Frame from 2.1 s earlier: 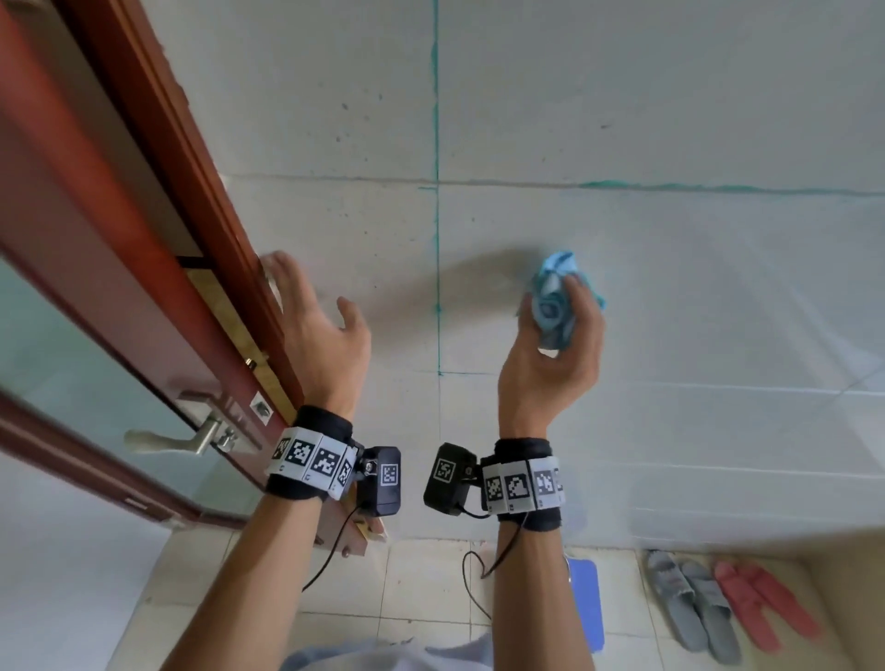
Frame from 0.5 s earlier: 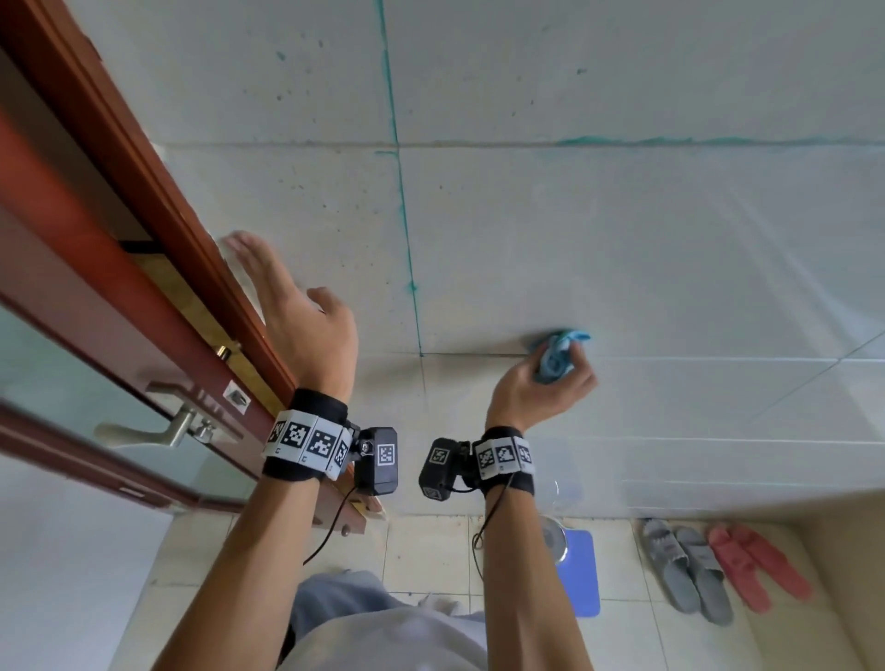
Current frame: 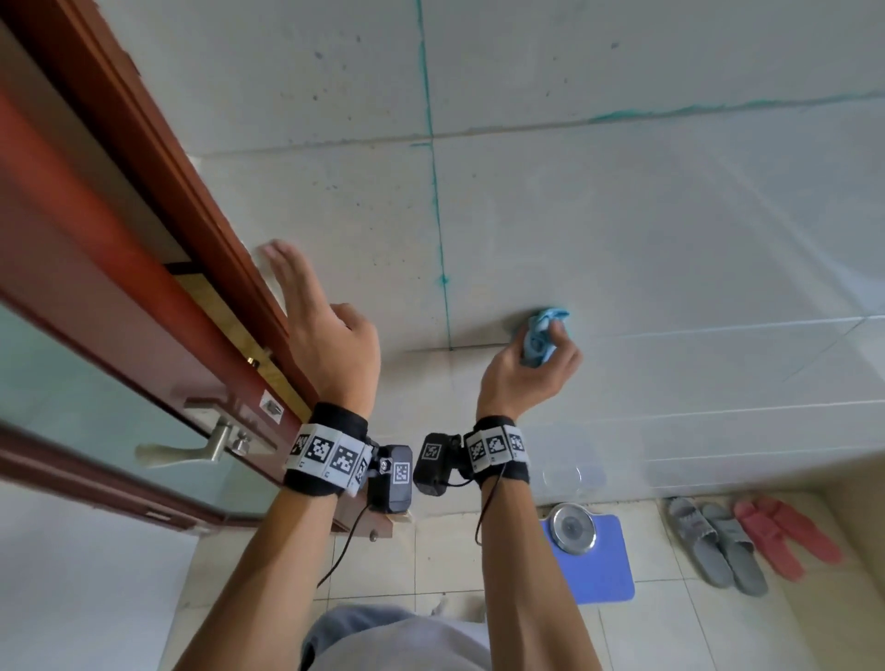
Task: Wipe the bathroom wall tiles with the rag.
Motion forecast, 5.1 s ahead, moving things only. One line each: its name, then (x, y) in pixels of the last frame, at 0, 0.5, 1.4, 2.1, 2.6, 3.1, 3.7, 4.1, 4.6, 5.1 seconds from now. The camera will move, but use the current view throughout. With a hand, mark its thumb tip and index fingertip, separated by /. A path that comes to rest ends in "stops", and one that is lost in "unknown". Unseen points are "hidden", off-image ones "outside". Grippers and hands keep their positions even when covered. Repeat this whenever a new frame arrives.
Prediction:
blue rag: (542, 336) (494, 403) (437, 369) (524, 441) (570, 448) (565, 434) (568, 429) (564, 432) (518, 429) (426, 407)
left hand: (331, 316)/(277, 250) (310, 328)/(279, 255) (294, 327)/(283, 260) (316, 347)/(290, 280) (412, 407)/(362, 382) (433, 409)/(382, 384) (442, 408)/(385, 384) (442, 411)/(386, 385) (412, 432)/(384, 382) (327, 401)/(322, 341)
right hand: (519, 335)/(541, 326) (485, 392)/(506, 396) (438, 356)/(455, 368) (523, 433)/(546, 444) (571, 439)/(586, 439) (564, 429)/(571, 424) (567, 425)/(574, 420) (561, 429)/(568, 425) (521, 421)/(529, 418) (427, 396)/(440, 400)

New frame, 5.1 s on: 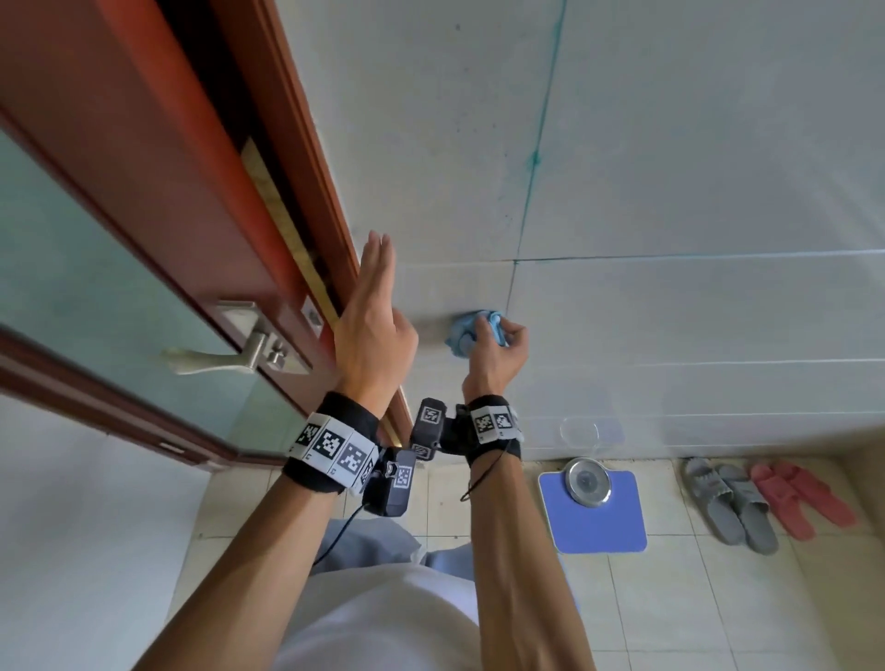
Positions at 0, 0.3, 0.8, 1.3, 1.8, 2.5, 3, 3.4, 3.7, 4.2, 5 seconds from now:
blue rag: (477, 332) (582, 300) (463, 300) (579, 271) (498, 271) (529, 182) (485, 149) outside outside outside hidden
left hand: (381, 309)/(380, 235) (367, 255)/(362, 162) (371, 248)/(366, 157) (381, 249)/(367, 153) (379, 240)/(369, 150) (323, 173)/(312, 52) (337, 190)/(327, 68) (305, 119)/outside (287, 50)/outside outside unknown
right hand: (479, 321)/(494, 325) (584, 293)/(601, 292) (444, 297)/(457, 291) (579, 259)/(592, 260) (473, 269)/(500, 254) (512, 186)/(545, 174) (464, 164)/(487, 136) (425, 16)/outside outside outside unknown

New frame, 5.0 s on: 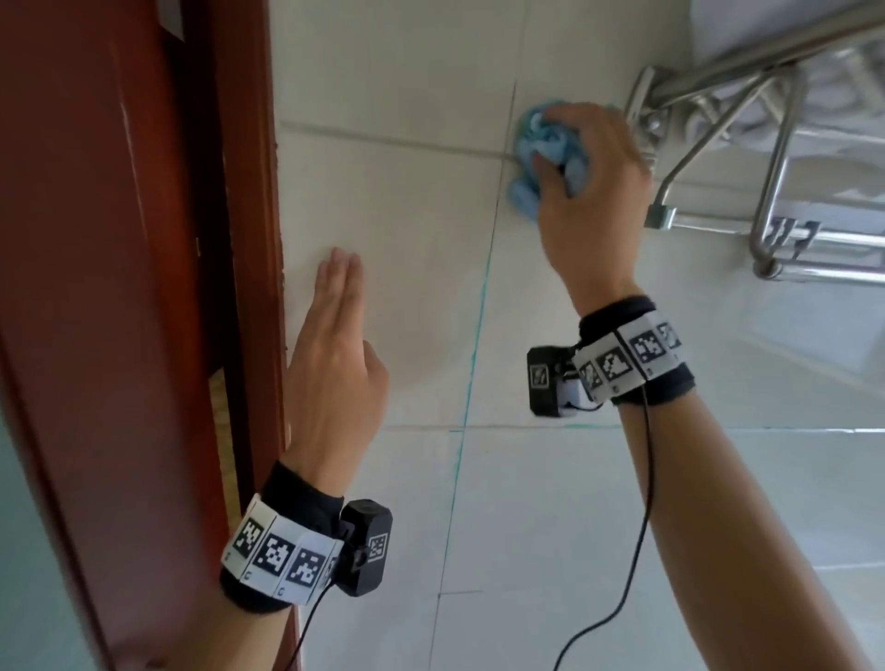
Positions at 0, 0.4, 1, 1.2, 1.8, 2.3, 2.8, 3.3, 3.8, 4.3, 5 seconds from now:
blue rag: (548, 155) (523, 200) (520, 275) (520, 208) (517, 232) (496, 357) (484, 394) (457, 364) (461, 356) (400, 458) (419, 409)
left hand: (341, 344)/(349, 258) (334, 347)/(354, 264) (323, 369)/(350, 293) (327, 379)/(351, 300) (324, 392)/(347, 314) (326, 399)/(346, 324) (318, 423)/(343, 348) (315, 443)/(342, 369) (313, 447)/(342, 372) (314, 449)/(341, 375) (300, 461)/(339, 382)
right hand: (550, 164)/(545, 134) (532, 218)/(513, 194) (515, 294)/(494, 272) (523, 232)/(502, 200) (516, 260)/(492, 236) (496, 375)/(475, 356) (484, 418)/(469, 389) (452, 389)/(442, 355) (458, 377)/(447, 350) (396, 472)/(373, 457) (419, 427)/(400, 407)

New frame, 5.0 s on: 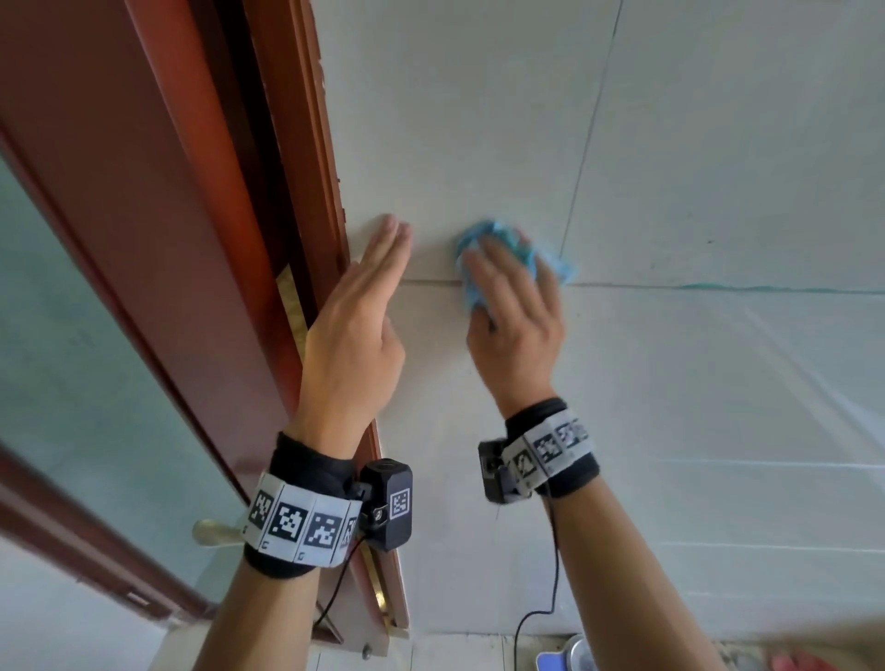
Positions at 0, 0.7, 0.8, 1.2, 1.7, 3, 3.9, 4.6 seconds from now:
blue rag: (498, 260) (531, 283) (502, 334) (538, 297) (594, 310) (781, 205) (560, 325) (468, 363)
left hand: (364, 314)/(400, 222) (374, 314)/(403, 226) (375, 314)/(404, 227) (381, 317)/(408, 232) (383, 320)/(407, 236) (427, 313)/(445, 221) (417, 322)/(448, 239) (366, 311)/(398, 233)
right hand: (497, 282)/(474, 257) (528, 305)/(507, 283) (497, 353)/(473, 335) (535, 317)/(515, 290) (585, 335)/(564, 299) (753, 235)/(771, 182) (552, 345)/(542, 316) (455, 383)/(449, 357)

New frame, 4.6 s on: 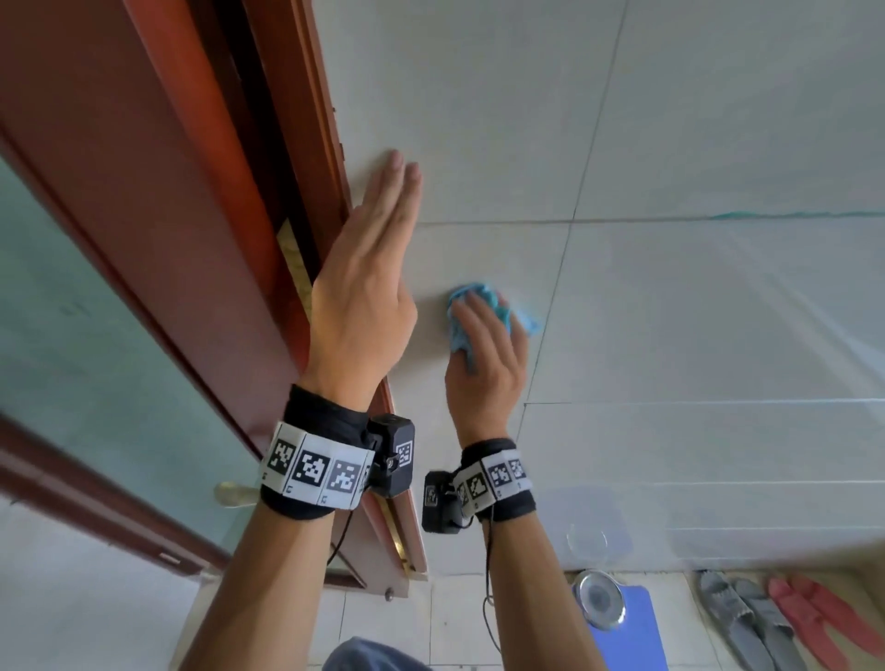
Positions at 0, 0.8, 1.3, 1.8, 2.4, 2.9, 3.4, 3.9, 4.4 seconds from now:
blue rag: (481, 314) (608, 268) (549, 234) (595, 228) outside outside outside outside outside
left hand: (373, 260)/(404, 170) (419, 261)/(447, 165) (421, 242)/(451, 150) (472, 230)/(495, 123) (735, 223)/(785, 107) outside outside outside outside
right hand: (468, 335)/(461, 309) (593, 264)/(616, 242) (539, 259)/(538, 226) (610, 260)/(588, 211) outside outside outside outside outside

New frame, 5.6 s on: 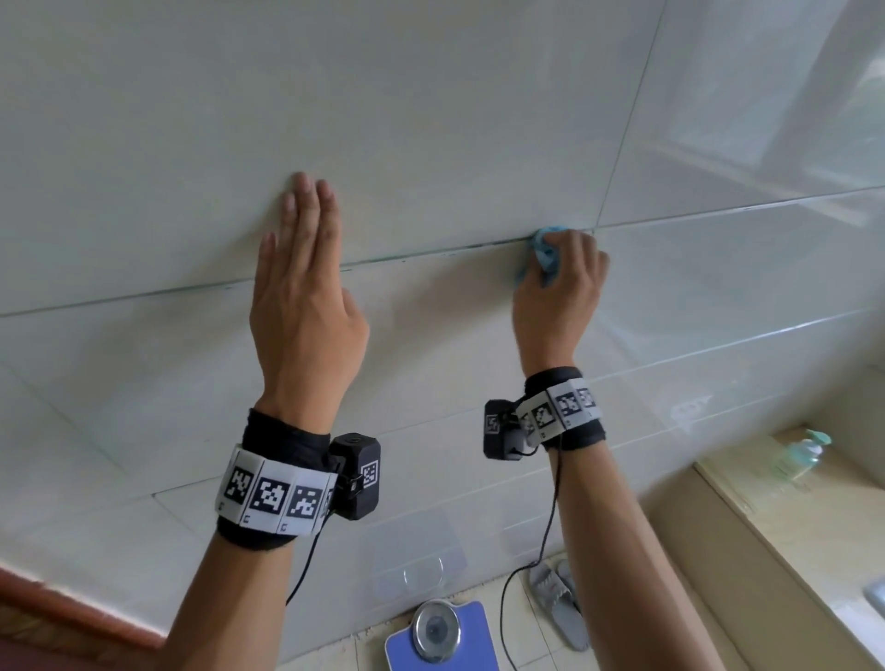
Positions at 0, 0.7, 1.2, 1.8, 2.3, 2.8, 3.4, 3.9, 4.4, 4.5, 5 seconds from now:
blue rag: (550, 252) (531, 261) (525, 262) (466, 275) (505, 242) (407, 276) (502, 258) (434, 279) (410, 281) (432, 265) (262, 268)
left hand: (318, 290)/(313, 187) (315, 291)/(315, 187) (310, 294)/(319, 193) (189, 293)/(150, 181) (178, 300)/(129, 190) (160, 309)/(132, 187) (176, 311)/(164, 204) (188, 311)/(182, 203) (139, 317)/(117, 207) (113, 322)/(86, 210) outside
right hand: (542, 278)/(537, 255) (526, 279)/(517, 253) (516, 281)/(505, 257) (461, 293)/(448, 265) (492, 262)/(488, 234) (420, 303)/(388, 275) (503, 256)/(509, 242) (435, 304)/(424, 269) (411, 299)/(400, 264) (428, 280)/(427, 253) (265, 267)/(255, 240)

